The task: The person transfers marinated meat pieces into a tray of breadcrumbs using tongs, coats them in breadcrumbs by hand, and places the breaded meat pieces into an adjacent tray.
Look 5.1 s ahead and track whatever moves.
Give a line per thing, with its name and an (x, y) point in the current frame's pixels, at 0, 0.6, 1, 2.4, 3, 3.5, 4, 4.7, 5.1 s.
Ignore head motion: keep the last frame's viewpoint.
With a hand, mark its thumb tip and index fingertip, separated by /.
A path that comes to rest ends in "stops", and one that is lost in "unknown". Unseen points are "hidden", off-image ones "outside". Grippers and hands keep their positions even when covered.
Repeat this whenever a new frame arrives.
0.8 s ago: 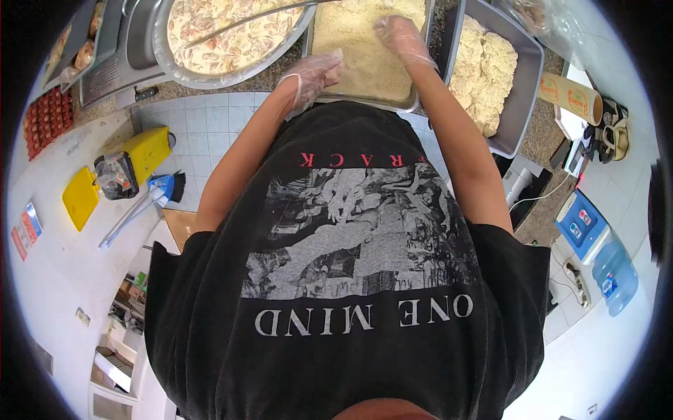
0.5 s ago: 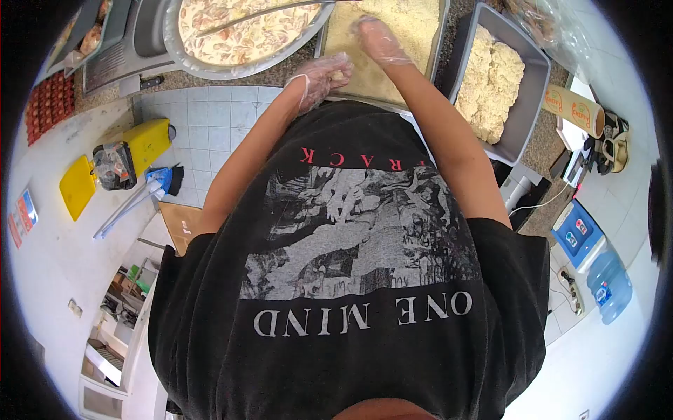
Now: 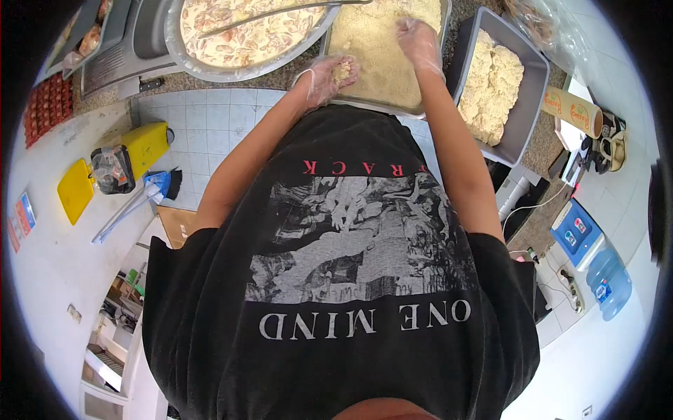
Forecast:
clump of breadcrumb lumps: (342, 71) (327, 79) (342, 79) (315, 75) (306, 79) (307, 81) (309, 84) (305, 84) (301, 87)
left hand: (343, 55)/(352, 61) (327, 62)/(336, 68) (342, 61)/(351, 68) (312, 58)/(328, 64) (306, 61)/(316, 69) (310, 62)/(320, 71) (309, 65)/(322, 74) (303, 67)/(316, 74) (299, 71)/(313, 77)
right hand: (398, 33)/(395, 25) (349, 52)/(349, 43) (377, 65)/(372, 54) (348, 93)/(348, 93) (337, 39)/(339, 34) (343, 86)/(340, 83) (395, 43)/(402, 40) (380, 21)/(384, 20) (370, 18)/(370, 16)

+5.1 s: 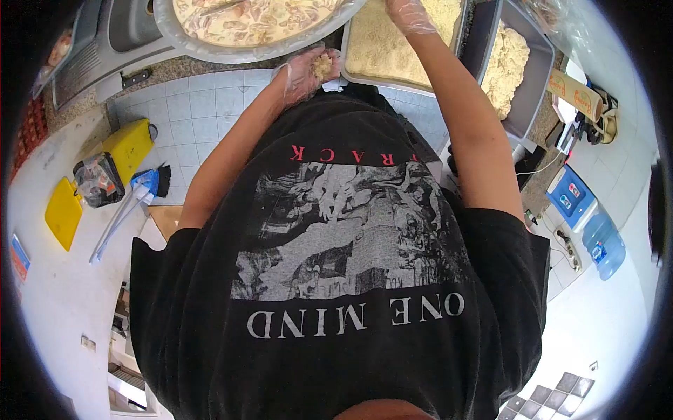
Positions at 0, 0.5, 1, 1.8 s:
clump of breadcrumb lumps: (322, 66) (327, 64) (326, 65) (346, 68)
left hand: (320, 48)/(334, 54) (326, 46)/(338, 53) (324, 45)/(337, 52) (352, 47)/(361, 58)
right hand: outside (381, 27)/(378, 20) (422, 35)/(426, 31) (412, 35)/(410, 28)

